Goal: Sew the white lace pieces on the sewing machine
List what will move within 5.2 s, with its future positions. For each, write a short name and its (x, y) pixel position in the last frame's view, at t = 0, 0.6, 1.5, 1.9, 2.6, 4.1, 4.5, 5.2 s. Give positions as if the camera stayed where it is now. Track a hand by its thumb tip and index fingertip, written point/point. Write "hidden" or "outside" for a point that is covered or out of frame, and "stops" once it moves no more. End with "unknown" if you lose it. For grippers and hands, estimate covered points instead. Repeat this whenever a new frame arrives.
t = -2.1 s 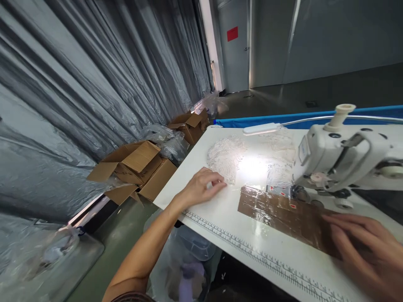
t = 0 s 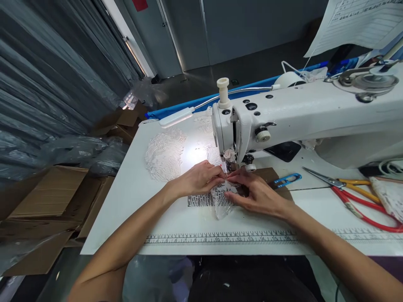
white lace piece: (214, 196) (212, 197) (214, 183) (213, 186) (213, 188) (217, 190) (212, 183) (211, 183)
left hand: (224, 182)/(224, 183) (217, 177)/(216, 182) (218, 184)/(219, 187) (224, 195)/(225, 194) (231, 201)/(231, 198) (231, 194)/(231, 178) (218, 200)/(224, 188) (227, 197)/(227, 196)
right hand: (229, 194)/(224, 181) (222, 194)/(225, 197) (243, 186)/(235, 184) (240, 202)/(226, 198) (243, 184)/(231, 174) (240, 189)/(228, 181) (239, 180)/(226, 172) (240, 186)/(229, 177)

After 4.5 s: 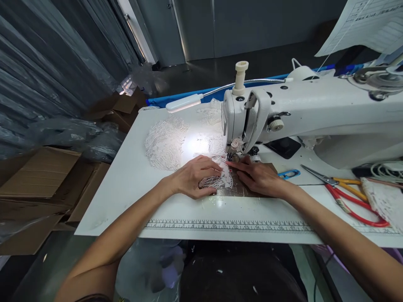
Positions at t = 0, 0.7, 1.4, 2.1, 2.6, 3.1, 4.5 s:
left hand: (219, 190)/(225, 179) (227, 188)/(227, 186) (225, 183)/(226, 183) (225, 183)/(227, 183) (225, 186)/(226, 185) (226, 184)/(225, 176) (228, 180)/(228, 170)
right hand: (239, 173)/(227, 165) (240, 178)/(230, 169) (241, 192)/(227, 189) (240, 192)/(228, 190) (243, 187)/(229, 184) (241, 190)/(229, 185) (241, 186)/(228, 182)

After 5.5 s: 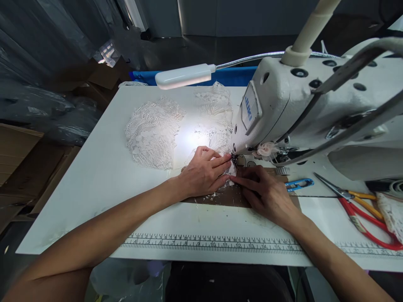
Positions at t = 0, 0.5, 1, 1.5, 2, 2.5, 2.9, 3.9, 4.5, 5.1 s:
white lace piece: (213, 170) (212, 166) (210, 164) (210, 162) (211, 161) (211, 158) (211, 155) stops
left hand: (230, 177)/(233, 166) (229, 178)/(233, 167) (228, 178)/(233, 168) (228, 177)/(231, 171) (229, 177)/(234, 173) (230, 173)/(232, 166) (233, 170)/(232, 163) (232, 171)/(232, 171) (230, 174)/(231, 174) (232, 177)/(231, 176)
right hand: (246, 187)/(231, 180) (245, 188)/(230, 178) (245, 189)/(229, 180) (245, 190)/(231, 181) (246, 188)/(231, 179) (244, 182)/(232, 171) (248, 178)/(237, 167) (241, 185)/(232, 172) (243, 189)/(232, 178) (250, 176)/(237, 172)

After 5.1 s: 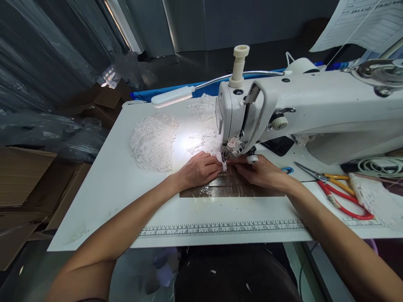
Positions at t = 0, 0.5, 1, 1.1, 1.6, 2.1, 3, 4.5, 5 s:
left hand: (222, 172)/(221, 171) (220, 170)/(222, 170) (222, 170)/(222, 171) (221, 169)/(221, 171) (219, 176)/(222, 174) (217, 175)/(221, 172) (218, 175)/(222, 164) (212, 122)/(213, 120) (152, 143)/(154, 136)
right hand: (237, 169)/(227, 167) (237, 171)/(225, 165) (238, 171)/(227, 167) (238, 171)/(227, 167) (234, 178)/(223, 169) (232, 176)/(223, 166) (241, 159)/(240, 165) (241, 172)/(235, 166) (238, 182)/(231, 168)

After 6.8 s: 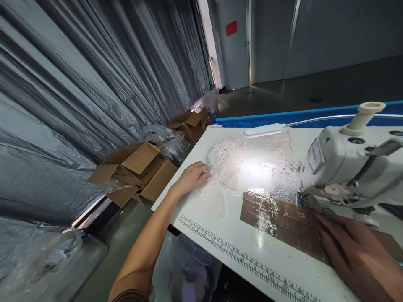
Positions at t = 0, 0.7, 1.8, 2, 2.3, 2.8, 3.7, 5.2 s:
white lace piece: (208, 197) (214, 190) stops
white lace piece: hidden (253, 186) (279, 236) (274, 216) (270, 216) (279, 214) (275, 209) (275, 209)
left hand: (212, 176)/(211, 175) (256, 194)/(251, 199) (298, 218)/(295, 212) (289, 188)/(283, 188) (292, 177)/(294, 179) (298, 226)/(302, 216) (299, 226)/(297, 224) (297, 225)/(298, 224)
right hand: (323, 236)/(313, 217) (311, 239)/(299, 214) (308, 235)/(298, 235) (316, 217)/(306, 218) (304, 224)/(300, 214) (310, 217)/(311, 220) (325, 227)/(308, 221) (319, 240)/(298, 225)

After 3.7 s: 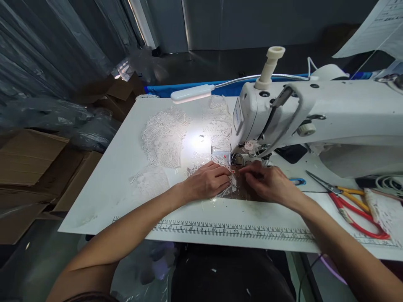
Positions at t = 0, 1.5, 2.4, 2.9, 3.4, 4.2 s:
left hand: (231, 184)/(230, 183) (230, 184)/(231, 182) (230, 184)/(231, 173) (229, 175)/(231, 169) (228, 172)/(233, 166) (228, 172)/(235, 167)
right hand: (246, 178)/(237, 177) (243, 189)/(231, 183) (242, 189)/(231, 183) (240, 183)/(229, 179) stops

